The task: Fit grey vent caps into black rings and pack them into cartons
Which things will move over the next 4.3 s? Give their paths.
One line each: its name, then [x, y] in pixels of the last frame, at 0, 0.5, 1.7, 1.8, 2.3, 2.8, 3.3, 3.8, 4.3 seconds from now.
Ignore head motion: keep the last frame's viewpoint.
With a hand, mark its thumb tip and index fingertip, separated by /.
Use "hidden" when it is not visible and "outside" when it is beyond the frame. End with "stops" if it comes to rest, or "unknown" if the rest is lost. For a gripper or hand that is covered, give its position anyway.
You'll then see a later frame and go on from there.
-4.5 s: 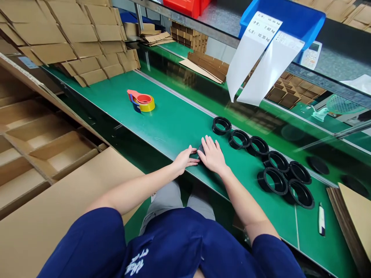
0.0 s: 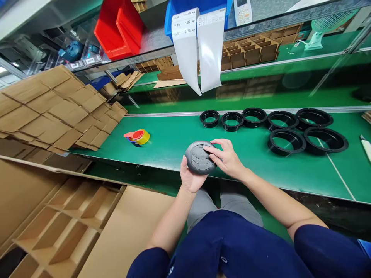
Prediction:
grey vent cap: [200, 158] [211, 154] [223, 141] [215, 144] [195, 153] [190, 162] [146, 199] [28, 226] [52, 225]
black plastic ring: [210, 118] [210, 118] [210, 142] [207, 150] [205, 158] [215, 161] [178, 185] hidden hidden
left hand: [186, 154]/[200, 148] [194, 149]/[208, 145] [205, 142]/[201, 138] [204, 149]/[200, 145] [192, 153]/[196, 153] [204, 158]/[201, 151] [176, 201]/[166, 174] [41, 217]/[4, 229] [55, 214]/[43, 221]
right hand: [212, 154]/[205, 149] [227, 144]/[212, 145] [219, 156]/[222, 132] [214, 158]/[215, 134] [203, 158]/[202, 137] [212, 143]/[215, 139] [173, 175]/[171, 167] [184, 163]/[186, 160] [185, 164]/[189, 161]

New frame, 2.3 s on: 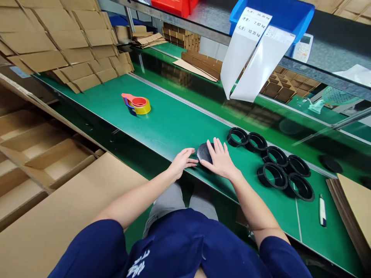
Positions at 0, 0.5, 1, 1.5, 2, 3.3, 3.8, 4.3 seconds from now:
grey vent cap: [206, 154] [213, 157] [174, 167] hidden outside hidden hidden hidden
grey vent cap: hidden hidden hidden hidden hidden [351, 157] [328, 136] [309, 117]
black plastic ring: [202, 160] [211, 167] [170, 177] hidden hidden hidden hidden hidden
left hand: [193, 150]/[195, 151] [203, 160]/[200, 152] [166, 194]/[170, 162] outside outside [216, 171]/[232, 169] unknown
right hand: [202, 159]/[209, 139] [216, 149]/[217, 146] [170, 164]/[168, 154] [177, 155]/[178, 153] [177, 156]/[180, 154] [238, 117]/[239, 119] unknown

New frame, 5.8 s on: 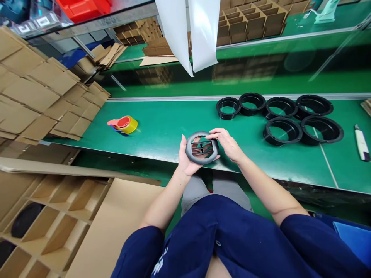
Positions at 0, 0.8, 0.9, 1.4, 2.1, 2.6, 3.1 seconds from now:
grey vent cap: [202, 148] [218, 133] [228, 131] [237, 123] [199, 140] [196, 147] [139, 197]
black plastic ring: [228, 107] [228, 107] [228, 107] [218, 121] [202, 147] [210, 151] [168, 181]
left hand: [183, 135]/[204, 133] [203, 125]/[218, 127] [211, 119]/[224, 124] [212, 123]/[209, 117] [190, 139]/[196, 139] [197, 143]/[199, 140] [173, 198]/[163, 167]
right hand: [220, 134]/[206, 139] [214, 156]/[211, 132] [219, 151]/[222, 120] [227, 141]/[235, 113] [202, 151]/[203, 127] [211, 129]/[213, 127] [166, 170]/[165, 158]

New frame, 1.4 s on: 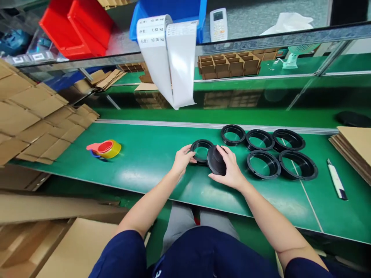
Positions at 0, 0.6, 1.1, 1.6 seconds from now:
grey vent cap: [216, 161] [177, 177] [172, 187] [87, 264]
black plastic ring: [202, 151] [182, 181] [189, 188] [134, 232]
left hand: [196, 153]/[195, 146] [171, 172]/[178, 171] [178, 177]/[182, 172] [139, 254]/[131, 212]
right hand: [209, 175]/[216, 147] [183, 184]/[187, 158] [192, 163]/[197, 158] [138, 213]/[141, 194]

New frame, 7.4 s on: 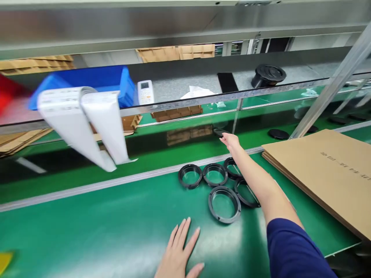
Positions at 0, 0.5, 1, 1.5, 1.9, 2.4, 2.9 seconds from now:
grey vent cap: [222, 133] [118, 261] outside outside [161, 252] [183, 223] [181, 223]
black plastic ring: [190, 175] [190, 175] [190, 175] [190, 175] [190, 175] [190, 175] [163, 213]
left hand: [198, 261]/[199, 232] [97, 274]/[139, 223] outside/[137, 260] [120, 253]/[158, 239] [144, 222]/[172, 221] [169, 186]/[182, 192] [155, 219]/[155, 205]
right hand: [221, 131]/[221, 133] outside outside [159, 248]/[149, 252] [184, 230]/[167, 219] [173, 253]/[181, 198] [171, 257]/[180, 201]

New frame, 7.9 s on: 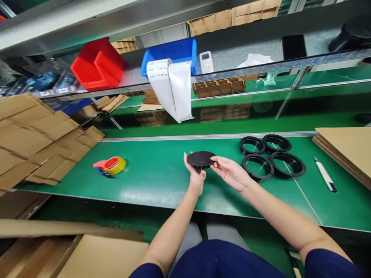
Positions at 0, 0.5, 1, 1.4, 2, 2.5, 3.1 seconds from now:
grey vent cap: [201, 159] [172, 198] [183, 201] [197, 198] [219, 187] [270, 177] [199, 178]
black plastic ring: [257, 167] [257, 167] [257, 167] [257, 167] [257, 167] [254, 166] [200, 183]
left hand: [205, 170]/[185, 154] [169, 175]/[190, 175] [169, 183]/[198, 184] [179, 173]/[206, 182] [209, 167]/[222, 177] [250, 166]/[245, 157] [194, 180]/[193, 174]
right hand: [217, 160]/[212, 157] [187, 187]/[182, 184] [193, 190]/[187, 188] [213, 177]/[200, 183] [209, 210]/[209, 176] [258, 184]/[275, 160] [198, 189]/[200, 164]

